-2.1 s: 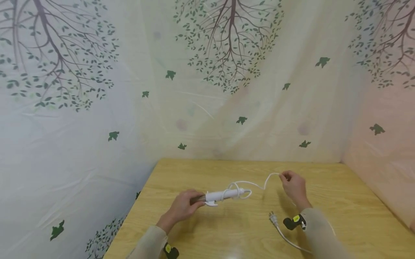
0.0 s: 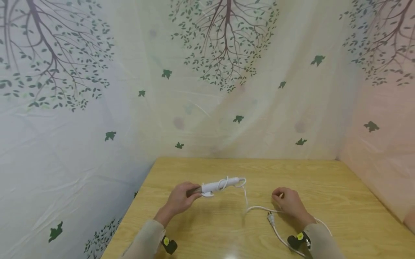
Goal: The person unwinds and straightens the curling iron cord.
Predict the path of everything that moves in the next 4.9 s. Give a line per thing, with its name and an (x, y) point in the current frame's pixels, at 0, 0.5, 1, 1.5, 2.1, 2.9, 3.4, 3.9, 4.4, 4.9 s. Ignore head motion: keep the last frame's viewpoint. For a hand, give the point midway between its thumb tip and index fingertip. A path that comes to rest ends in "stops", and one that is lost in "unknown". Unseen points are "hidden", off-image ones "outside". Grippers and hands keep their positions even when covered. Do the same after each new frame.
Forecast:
right hand: (273, 196) (265, 184) (255, 187) (249, 193) (249, 194) (255, 208) (257, 214) (259, 208) (263, 193) (267, 175)

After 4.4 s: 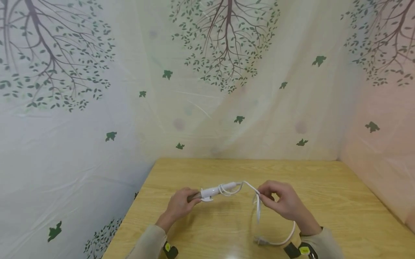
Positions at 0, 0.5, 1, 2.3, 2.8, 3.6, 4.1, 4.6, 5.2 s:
white curling iron with cord: (212, 191) (212, 195) (214, 198) (215, 200) (213, 197) (208, 194) stops
right hand: (260, 196) (264, 178) (269, 171) (279, 178) (281, 188) (285, 198) (285, 200) stops

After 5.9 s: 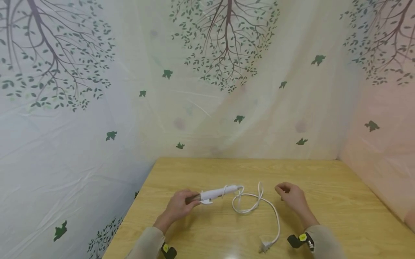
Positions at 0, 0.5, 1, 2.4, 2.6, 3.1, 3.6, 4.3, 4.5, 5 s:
right hand: (276, 188) (249, 192) (240, 196) (246, 202) (247, 206) (249, 217) (253, 210) (263, 174) (267, 167) (272, 160)

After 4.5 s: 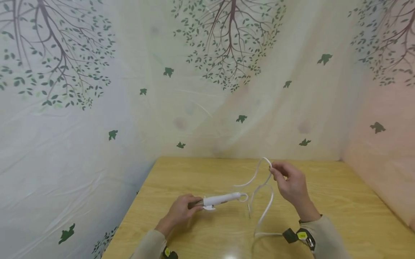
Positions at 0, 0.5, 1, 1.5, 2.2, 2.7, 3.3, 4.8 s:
white curling iron with cord: (215, 200) (215, 201) (216, 202) (214, 201) (210, 195) (204, 188) (190, 181) (171, 171)
left hand: (204, 204) (204, 205) (204, 206) (202, 206) (199, 201) (193, 196) (181, 191) (162, 182)
right hand: (271, 169) (276, 162) (280, 163) (284, 172) (283, 191) (284, 197) (292, 194) (303, 196)

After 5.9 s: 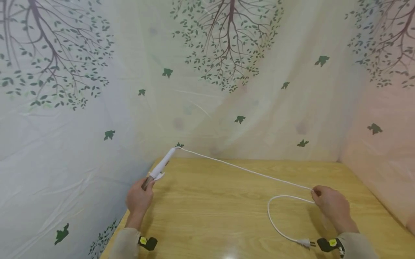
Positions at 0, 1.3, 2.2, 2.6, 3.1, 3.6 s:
white curling iron with cord: (160, 166) (167, 181) (167, 187) (168, 187) (169, 187) (172, 189)
left hand: (151, 180) (157, 190) (157, 196) stops

